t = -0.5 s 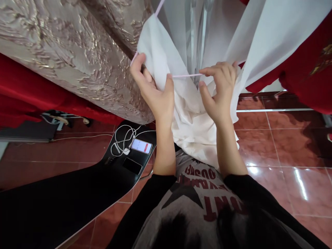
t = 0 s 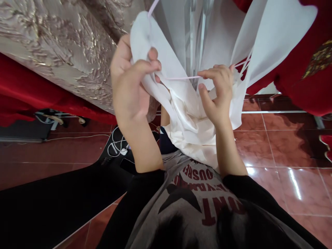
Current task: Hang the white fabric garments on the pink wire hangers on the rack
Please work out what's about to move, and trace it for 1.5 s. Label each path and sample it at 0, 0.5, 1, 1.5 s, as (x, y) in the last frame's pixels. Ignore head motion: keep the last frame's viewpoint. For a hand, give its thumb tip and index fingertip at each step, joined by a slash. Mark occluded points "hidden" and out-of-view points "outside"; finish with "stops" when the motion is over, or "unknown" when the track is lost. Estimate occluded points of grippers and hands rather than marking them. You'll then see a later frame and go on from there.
white fabric garment: (197, 121) (194, 119) (199, 121) (207, 113)
left hand: (155, 65)/(148, 44) (103, 74)/(76, 67) (149, 69)/(160, 71) (152, 67)/(164, 75)
right hand: (201, 84)/(196, 78) (201, 85)/(196, 78) (198, 88)/(190, 76) (228, 87)/(247, 57)

